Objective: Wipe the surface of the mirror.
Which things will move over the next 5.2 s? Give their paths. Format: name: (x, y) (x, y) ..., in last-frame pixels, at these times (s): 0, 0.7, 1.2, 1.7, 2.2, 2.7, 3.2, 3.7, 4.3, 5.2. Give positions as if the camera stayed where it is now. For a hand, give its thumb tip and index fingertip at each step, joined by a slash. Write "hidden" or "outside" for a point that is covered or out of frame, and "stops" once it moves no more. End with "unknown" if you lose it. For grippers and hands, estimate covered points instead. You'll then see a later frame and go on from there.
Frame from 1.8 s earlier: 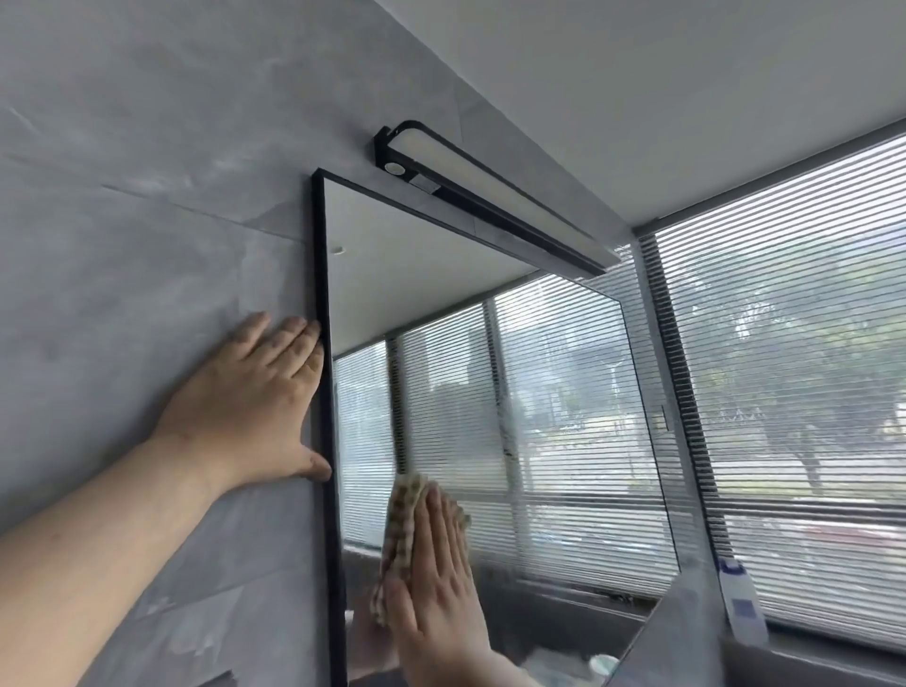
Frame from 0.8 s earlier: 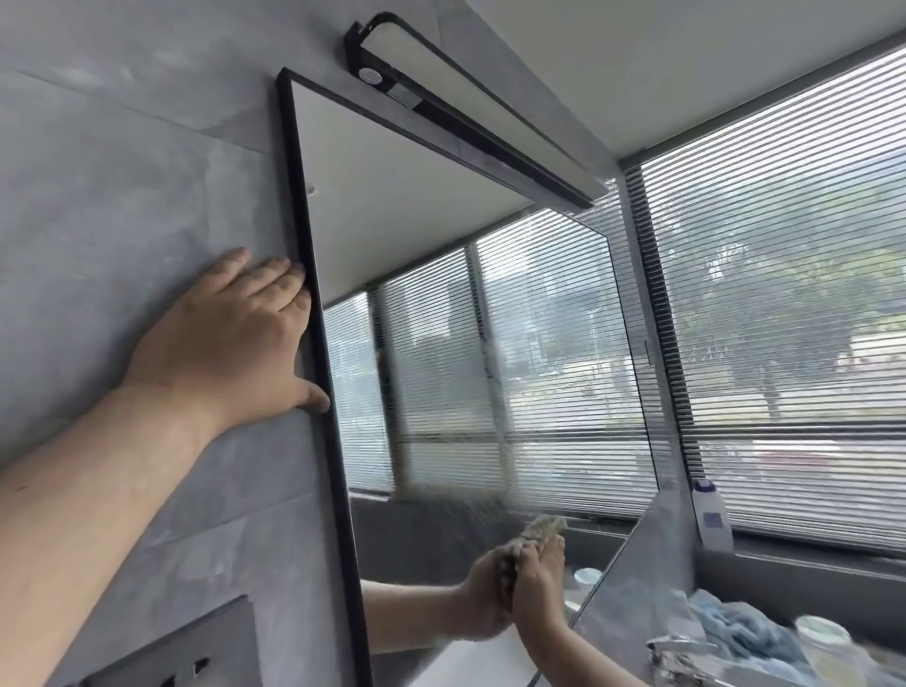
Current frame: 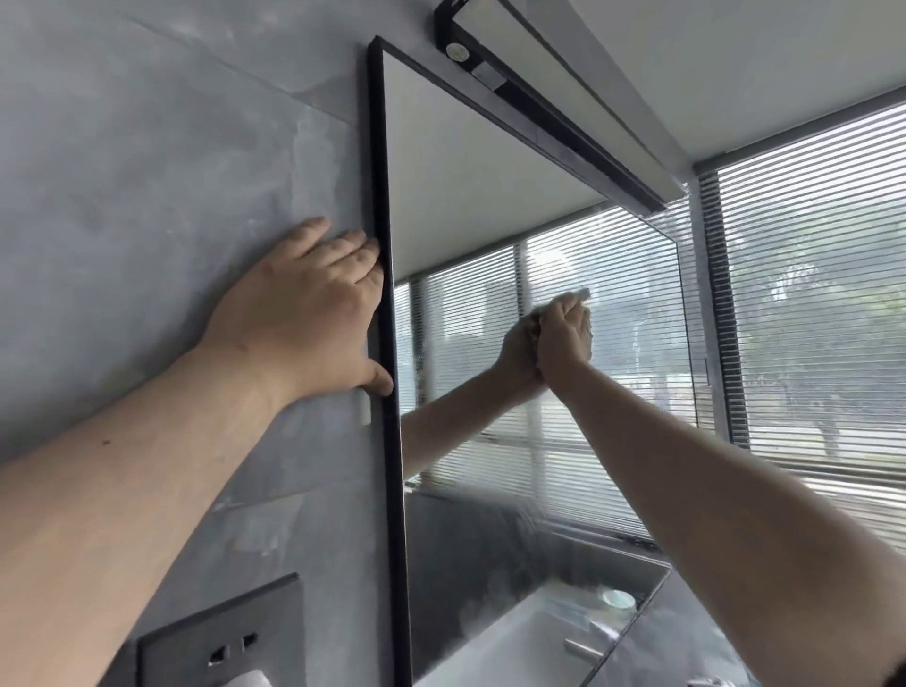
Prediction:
checkered cloth: (555, 312) (523, 436) (520, 610) (448, 483) (436, 607) (431, 535) outside (494, 495) (557, 623) (593, 594)
left hand: (395, 389)/(359, 264) (396, 394)/(362, 260) (406, 458)/(378, 306) (403, 458)/(376, 303) (400, 459)/(376, 307) (404, 465)/(376, 306) (409, 466)/(380, 307) (413, 469)/(380, 304) (416, 468)/(383, 304) (416, 466)/(368, 312)
right hand: (559, 303)/(584, 295) (513, 438)/(549, 424) (513, 618)/(548, 591) (442, 511)/(479, 441) (433, 667)/(442, 576) (414, 587)/(441, 507) outside (481, 518)/(522, 477) (556, 626)/(585, 603) (598, 585)/(600, 587)

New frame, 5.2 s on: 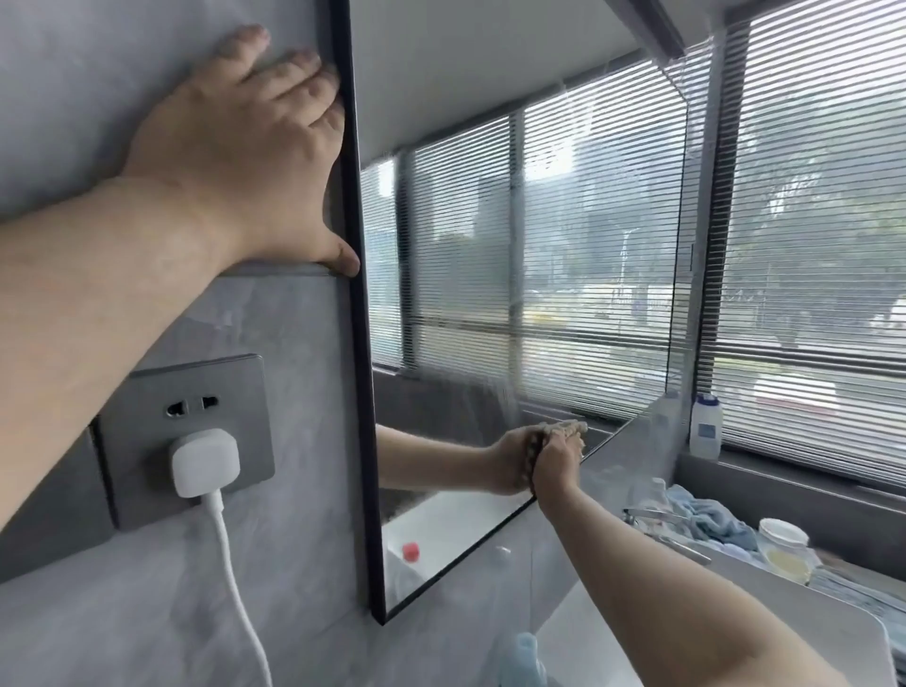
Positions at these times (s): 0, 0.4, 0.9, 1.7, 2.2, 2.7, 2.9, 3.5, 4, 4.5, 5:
checkered cloth: (552, 436) (507, 286) (400, 421) (387, 164) (391, 164) outside outside outside (507, 7) (408, 233) (461, 154)
left hand: (381, 264)/(325, 90) (374, 263)/(325, 81) (371, 263)/(324, 74) (370, 262)/(333, 85) (356, 104)/outside (367, 101)/outside (367, 103)/outside (365, 100)/outside (369, 97)/outside (367, 100)/outside (365, 108)/outside
right hand: (558, 427)/(559, 433) (516, 288)/(523, 249) (397, 460)/(383, 399) (385, 182)/(393, 120) (394, 180)/(396, 110) outside outside outside outside (407, 276)/(384, 211) (448, 183)/(470, 116)

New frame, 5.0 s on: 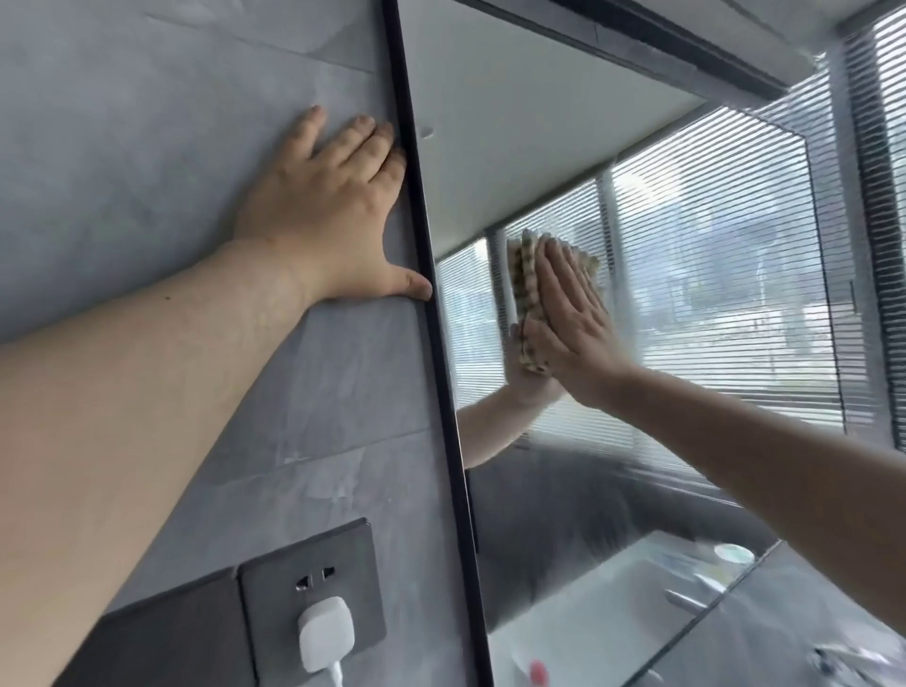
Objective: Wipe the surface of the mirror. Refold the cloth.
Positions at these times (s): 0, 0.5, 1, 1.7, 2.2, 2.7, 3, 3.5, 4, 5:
checkered cloth: (538, 286) (543, 566) (602, 550) (639, 647) outside outside outside hidden outside hidden
left hand: (443, 286)/(396, 138) (443, 290)/(392, 154) (473, 372)/(410, 199) (486, 358)/(410, 204) (495, 383)/(510, 389) outside outside unknown
right hand: (529, 317)/(543, 249) (538, 610)/(550, 535) (584, 566)/(614, 517) (630, 640)/(626, 649) outside outside outside outside outside unknown

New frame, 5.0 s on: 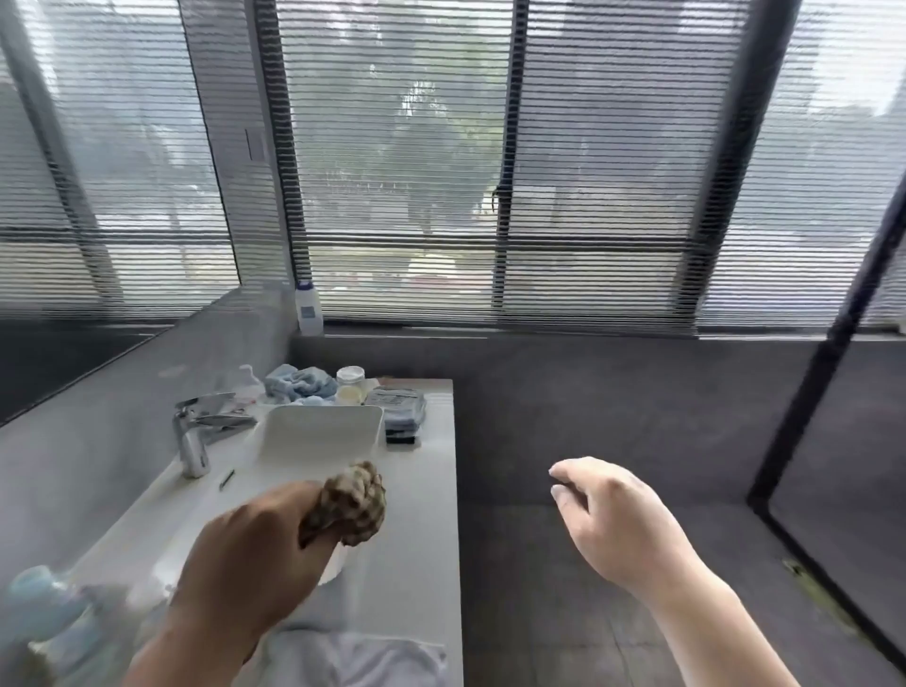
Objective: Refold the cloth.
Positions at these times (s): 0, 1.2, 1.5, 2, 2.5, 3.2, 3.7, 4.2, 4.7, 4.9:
checkered cloth: (348, 506) (513, 433) (532, 419) (561, 369) (524, 344) (492, 315) (445, 311) (387, 319) (361, 319) (347, 315)
left hand: (340, 536)/(322, 525) (508, 442)/(500, 442) (529, 427)/(522, 427) (556, 376)/(554, 375) (521, 349)/(520, 348) (493, 317)/(488, 318) (448, 314)/(445, 316) (392, 323)/(389, 322) (365, 320)/(362, 324) (352, 319)/(352, 319)
right hand: (559, 489)/(550, 478) (682, 436)/(674, 426) (678, 424)/(672, 419) (671, 370)/(664, 363) (606, 339)/(599, 336) (539, 306)/(533, 305) (482, 297)/(476, 299) (420, 298)/(418, 303) (374, 297)/(368, 301) (360, 295)/(352, 300)

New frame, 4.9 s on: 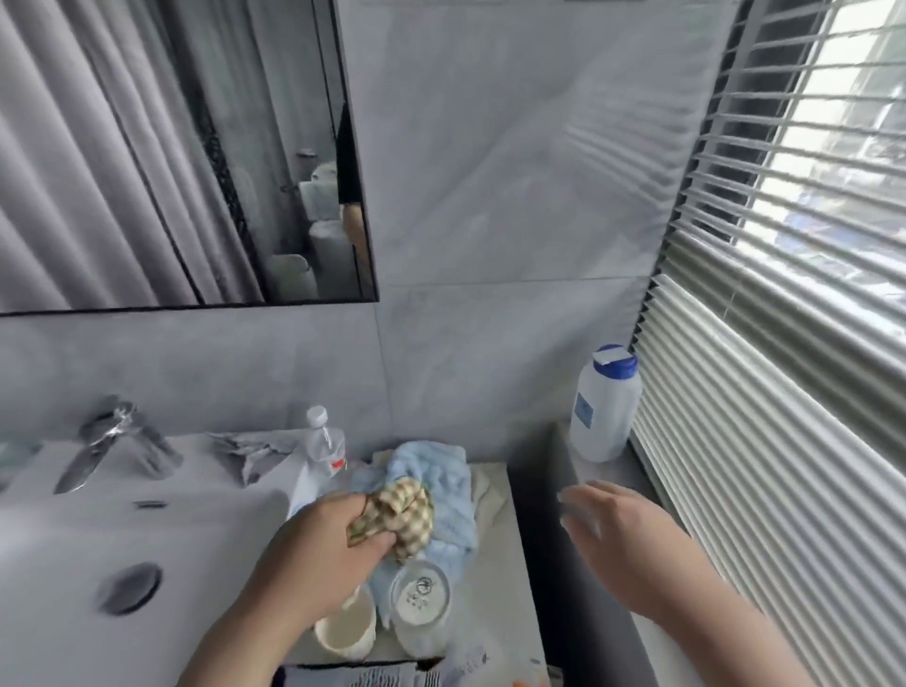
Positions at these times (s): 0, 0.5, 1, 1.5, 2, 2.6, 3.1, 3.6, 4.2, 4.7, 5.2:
checkered cloth: (396, 517) (408, 476) (443, 507) (466, 503) (492, 509) (440, 469) (458, 485) (464, 514) (459, 482) (476, 500) (466, 498)
left hand: (393, 535)/(370, 540) (403, 493)/(395, 494) (447, 446)/(447, 478) (390, 419)/(385, 412) (464, 503)/(445, 531) (417, 424)/(451, 428) (477, 477)/(417, 401) (439, 448)/(439, 407) (427, 453)/(431, 403) (440, 445)/(441, 461) (414, 427)/(394, 466)
right hand: (565, 506)/(549, 491) (505, 455)/(490, 455) (470, 442)/(475, 450) (475, 485)/(489, 472) (505, 435)/(497, 424) (463, 520)/(458, 430) (489, 459)/(482, 479) (530, 477)/(495, 494) (480, 474)/(482, 460) (535, 443)/(522, 434) (538, 454)/(534, 435)

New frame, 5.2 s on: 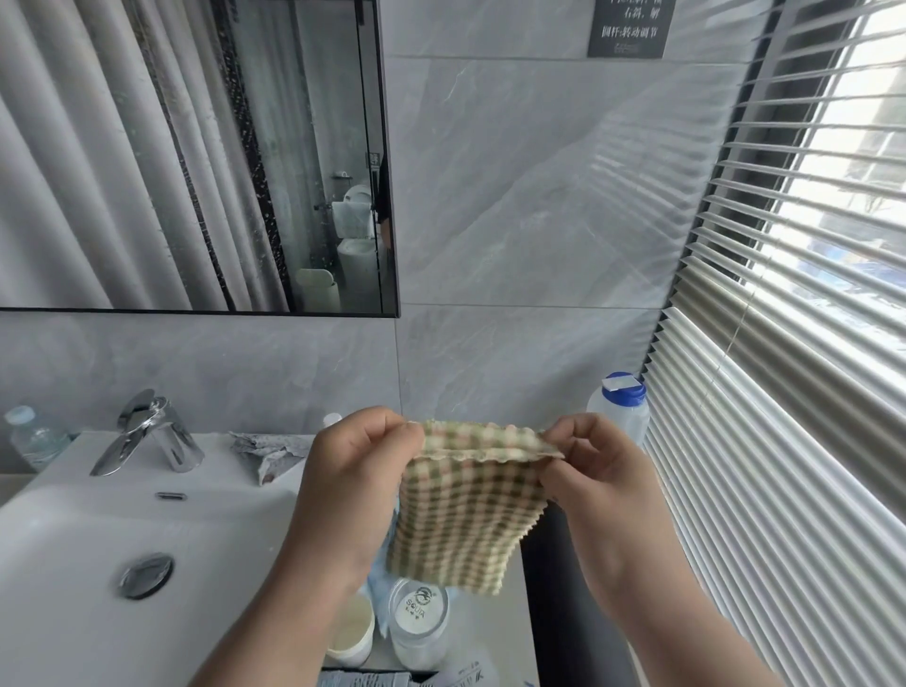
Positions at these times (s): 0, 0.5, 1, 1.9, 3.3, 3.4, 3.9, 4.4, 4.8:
checkered cloth: (467, 500) (485, 548) (459, 519) (488, 521) (488, 478) (492, 479) (495, 473) (482, 457) (474, 509)
left hand: (424, 430)/(404, 465) (465, 448)/(446, 464) (394, 388)/(443, 421) (453, 484)/(465, 439) (437, 397)/(451, 426) (440, 422)/(458, 446) (447, 451)/(467, 461) (455, 458)/(460, 426) (449, 473)/(457, 464)
right hand: (537, 466)/(533, 446) (541, 445)/(531, 439) (493, 473)/(472, 483) (523, 483)/(504, 453) (522, 433)/(501, 434) (523, 435)/(504, 439) (523, 468)/(503, 439) (535, 481)/(524, 436) (512, 485)/(498, 462)

